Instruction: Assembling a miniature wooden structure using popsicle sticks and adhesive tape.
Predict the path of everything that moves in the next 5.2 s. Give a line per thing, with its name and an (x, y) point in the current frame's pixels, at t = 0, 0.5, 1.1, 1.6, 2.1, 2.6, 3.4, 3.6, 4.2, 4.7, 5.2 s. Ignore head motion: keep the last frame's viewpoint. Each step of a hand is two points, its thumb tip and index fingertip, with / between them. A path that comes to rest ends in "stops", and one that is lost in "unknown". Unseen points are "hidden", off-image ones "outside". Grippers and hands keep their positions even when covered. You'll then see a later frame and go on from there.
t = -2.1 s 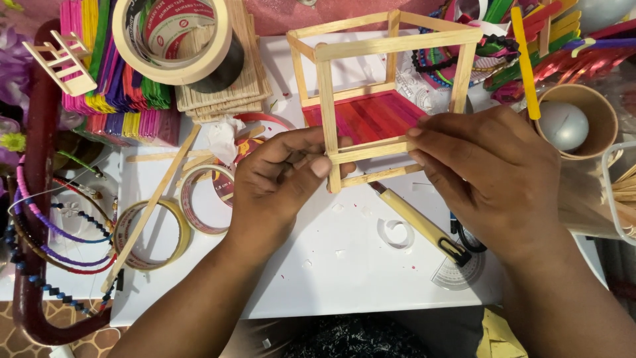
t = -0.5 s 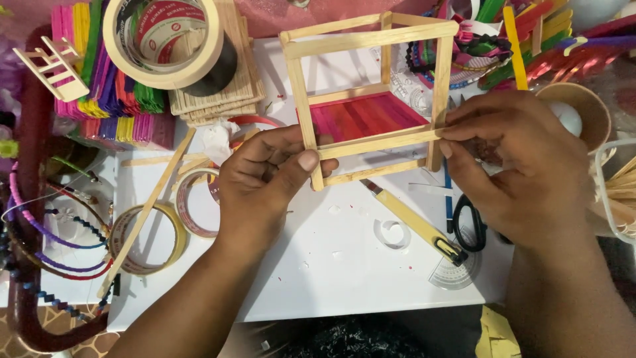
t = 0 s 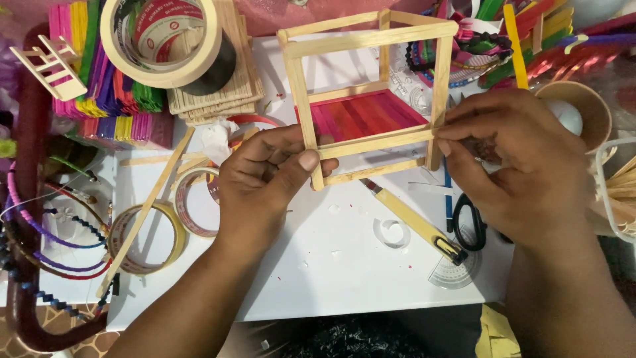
popsicle stick frame with pink and red floor: (365, 103) (365, 104) (370, 106) (370, 106) (371, 105) (371, 105) (370, 105) (370, 105) (376, 102) (380, 92) (376, 86)
left hand: (310, 157)/(308, 137) (309, 157)/(306, 139) (311, 159)/(308, 141) (312, 159)/(311, 141) (312, 159)/(313, 142) (307, 156)/(306, 139) (307, 155)/(305, 138) (307, 157)/(305, 139) (308, 158)/(305, 140) (315, 168)/(296, 123) (312, 166)/(293, 122)
right hand: (442, 142)/(449, 130) (440, 142)/(445, 126) (425, 150)/(423, 129) (427, 150)/(423, 129) (426, 151)/(424, 131) (456, 152)/(468, 105) (447, 143)/(441, 140) (446, 145)/(442, 141) (446, 155)/(447, 144) (455, 155)/(464, 134) (457, 148)/(452, 130)

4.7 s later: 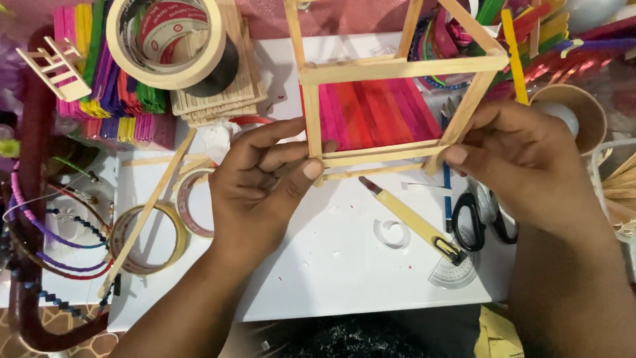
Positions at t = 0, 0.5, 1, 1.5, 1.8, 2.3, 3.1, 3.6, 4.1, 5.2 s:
popsicle stick frame with pink and red floor: (380, 94) (375, 89) (379, 91) (381, 107) (401, 112) (407, 116) (400, 110) (402, 110) (380, 112) (370, 140)
left hand: (315, 168)/(297, 125) (312, 166)/(294, 123) (315, 167)/(291, 120) (292, 178)/(281, 156) (278, 151)/(288, 134) (290, 175)/(302, 143) (307, 175)/(311, 148) (315, 180)/(316, 143) (252, 139)/(281, 107) (278, 133)/(274, 120)
right hand: (453, 156)/(462, 135) (454, 149)/(450, 132) (452, 150)/(454, 144) (495, 107)/(475, 113) (497, 99)/(472, 101) (461, 99)/(449, 96) (455, 116)/(444, 111) (440, 135)/(434, 106) (455, 102)/(459, 87) (474, 183)/(461, 157)

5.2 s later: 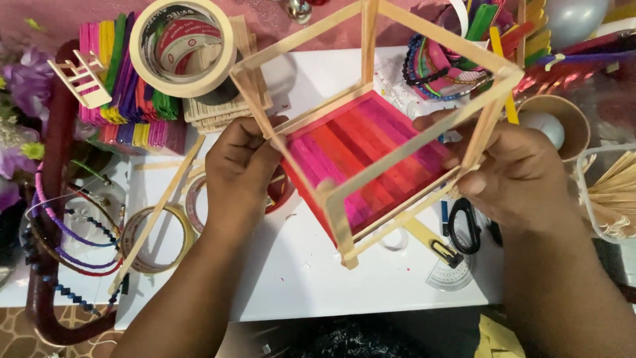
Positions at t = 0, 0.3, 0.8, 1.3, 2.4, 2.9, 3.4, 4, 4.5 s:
popsicle stick frame with pink and red floor: (368, 144) (358, 165) (371, 128) (384, 135) (361, 130) stops
left hand: (283, 138)/(279, 127) (293, 140)/(280, 148) (280, 146)/(282, 130) (303, 153)/(306, 123) (286, 131)/(294, 99) (284, 133)/(300, 93) (285, 128)/(300, 87) (291, 126)/(300, 91) (294, 126)/(302, 86)
right hand: (464, 184)/(451, 160) (442, 215)/(436, 199) (481, 139)/(466, 115) (463, 104)/(466, 90) (455, 103)/(416, 73) (462, 103)/(412, 71) (458, 100)/(411, 70) (440, 103)/(410, 79) (437, 102)/(408, 79)

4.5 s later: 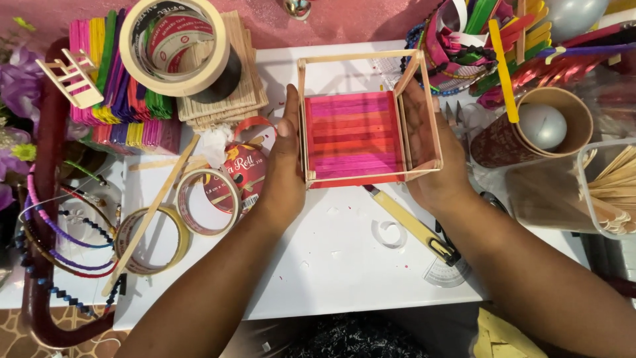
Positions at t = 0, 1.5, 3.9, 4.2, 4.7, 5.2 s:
popsicle stick frame with pink and red floor: (360, 126) (355, 106) (373, 126) stops
long plain wooden stick strip: (151, 213) (151, 213) (161, 201) (139, 194) (241, 169) (374, 137)
left hand: (288, 127)/(297, 84) (299, 163)/(292, 138) (152, 207)/(150, 185) (133, 206)/(126, 181) (373, 205)/(391, 185) (297, 149)/(300, 136)
right hand: (435, 100)/(405, 76) (477, 103)/(442, 81) (582, 176)/(578, 146) (574, 187)/(566, 156) (418, 206)/(417, 180) (455, 148)/(451, 120)

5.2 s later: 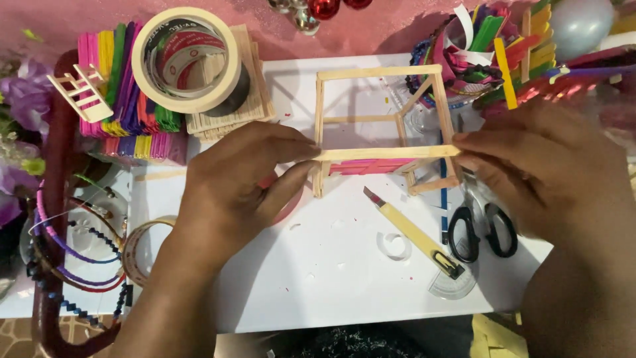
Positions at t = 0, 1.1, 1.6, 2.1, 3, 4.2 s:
long plain wooden stick strip: (386, 153) (392, 148) (403, 148) (403, 154) (405, 157) (403, 151)
left hand: (311, 165)/(315, 153) (308, 167)/(311, 154) (311, 168)/(313, 157) (306, 166)/(320, 155) (313, 176)/(319, 166) (321, 162)/(324, 150)
right hand: (463, 163)/(459, 136) (478, 156)/(473, 133) (495, 160)/(484, 139) (507, 165)/(488, 149) (499, 172)/(485, 154) (497, 162)/(475, 137)

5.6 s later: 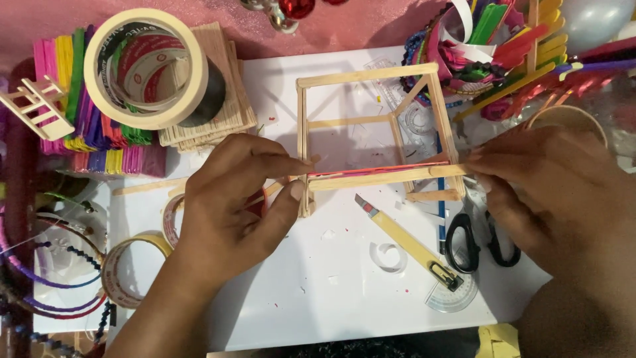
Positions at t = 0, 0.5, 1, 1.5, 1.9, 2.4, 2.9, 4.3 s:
left hand: (297, 180)/(307, 169) (306, 185)/(310, 172) (306, 185)/(310, 172) (303, 183)/(305, 174) (303, 185)/(302, 175) (306, 191)/(308, 178) (301, 183)/(309, 177) (301, 180)/(313, 173)
right hand: (486, 175)/(469, 160) (489, 180)/(469, 159) (492, 177)/(471, 160) (490, 181)/(468, 160) (484, 179)/(462, 162) (476, 189)/(464, 168) (472, 181)/(456, 169) (476, 185)/(451, 163)

